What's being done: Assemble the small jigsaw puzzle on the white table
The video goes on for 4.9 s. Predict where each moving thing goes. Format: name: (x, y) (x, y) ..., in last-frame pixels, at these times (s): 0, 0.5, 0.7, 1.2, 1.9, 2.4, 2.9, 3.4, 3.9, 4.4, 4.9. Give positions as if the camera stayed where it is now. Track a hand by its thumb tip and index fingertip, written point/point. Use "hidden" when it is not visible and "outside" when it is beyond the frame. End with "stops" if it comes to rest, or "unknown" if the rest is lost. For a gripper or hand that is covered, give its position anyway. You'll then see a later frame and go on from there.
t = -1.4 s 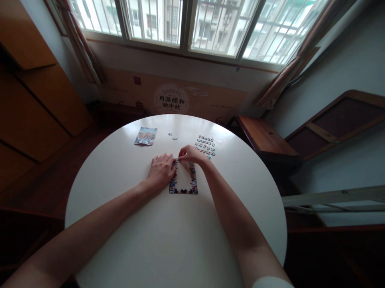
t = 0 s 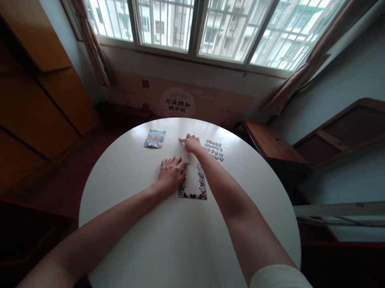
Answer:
small light blue edge piece: (180, 139) (190, 155) (191, 158) (189, 163) stops
small light blue edge piece: (189, 149) (194, 154) (197, 157) (197, 157) (197, 157) (197, 157) (197, 158) (196, 157) (195, 163) stops
right hand: (184, 145)/(180, 141) (193, 158)/(190, 158) (193, 159)/(191, 157) (191, 162)/(191, 159) (192, 166)/(190, 163) (197, 156)/(194, 154) (197, 158)/(196, 157) (197, 159)/(195, 158) (197, 163)/(194, 163) stops

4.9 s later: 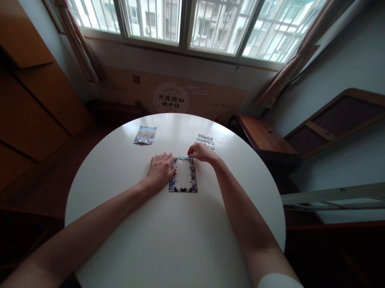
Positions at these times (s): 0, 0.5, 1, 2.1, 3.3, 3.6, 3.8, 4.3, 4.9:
partly assembled jigsaw puzzle border: (183, 174) (183, 174) (183, 174) (183, 174) (180, 170) (179, 160) stops
left hand: (175, 165)/(177, 159) (175, 165)/(177, 160) (174, 164)/(177, 160) (176, 182)/(180, 159) (173, 186)/(177, 170) (171, 173)/(173, 159) (170, 167)/(172, 156) (171, 167)/(173, 159) (172, 166)/(174, 159)
right hand: (190, 157)/(188, 157) (189, 158)/(187, 158) (189, 158)/(187, 158) (194, 151)/(194, 153) (194, 166)/(191, 165) (192, 168)/(189, 166) (191, 171)/(187, 165) stops

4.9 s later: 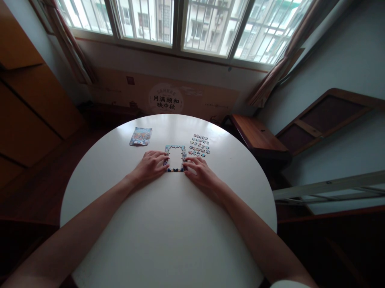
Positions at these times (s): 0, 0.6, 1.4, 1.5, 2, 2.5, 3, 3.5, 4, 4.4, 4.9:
right hand: (186, 172)/(182, 166) (184, 173)/(181, 166) (189, 167)/(186, 162) (196, 161)/(194, 157) (207, 159)/(205, 156) (206, 159)/(204, 155) (206, 159)/(204, 155) (206, 159)/(204, 155) (202, 159)/(200, 154) (200, 161)/(197, 156) (200, 160)/(198, 160)

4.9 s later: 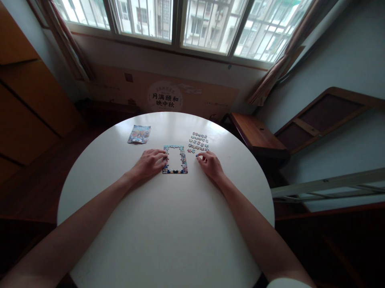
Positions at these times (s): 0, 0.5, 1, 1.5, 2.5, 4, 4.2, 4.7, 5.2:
small dark jigsaw piece: (197, 156) (196, 158) (194, 159) (194, 159) (191, 157) (181, 167) stops
right hand: (199, 158)/(197, 158) (198, 158)/(197, 159) (197, 159)/(196, 159) (198, 160)/(197, 161) (193, 159)/(190, 156) (185, 166)/(182, 168) (184, 166)/(182, 168) (186, 163)/(183, 163) (184, 165)/(181, 165)

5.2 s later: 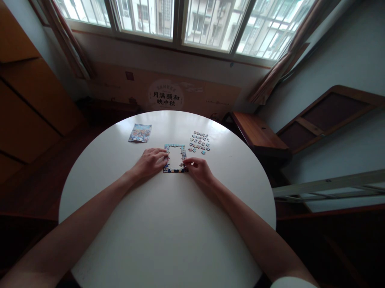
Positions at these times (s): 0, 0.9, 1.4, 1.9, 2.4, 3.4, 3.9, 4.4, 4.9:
right hand: (185, 164)/(182, 164) (183, 166)/(180, 167) (191, 163)/(183, 166) stops

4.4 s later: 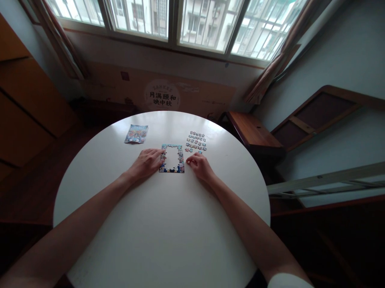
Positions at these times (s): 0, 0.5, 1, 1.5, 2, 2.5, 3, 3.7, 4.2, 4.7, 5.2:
left hand: (163, 160)/(166, 152) (164, 161)/(166, 154) (164, 160)/(166, 154) (163, 159)/(165, 154) (156, 153)/(150, 162) (155, 151)/(149, 164) (151, 151)/(153, 160) stops
right hand: (190, 161)/(186, 163) (189, 161)/(185, 164) (189, 161)/(185, 163) (189, 161)/(185, 163) (189, 161)/(183, 161) (190, 161)/(184, 161) (196, 151)/(192, 155) (203, 153)/(195, 157) (202, 141)/(201, 140) (196, 133)/(199, 131) (197, 136)/(199, 134)

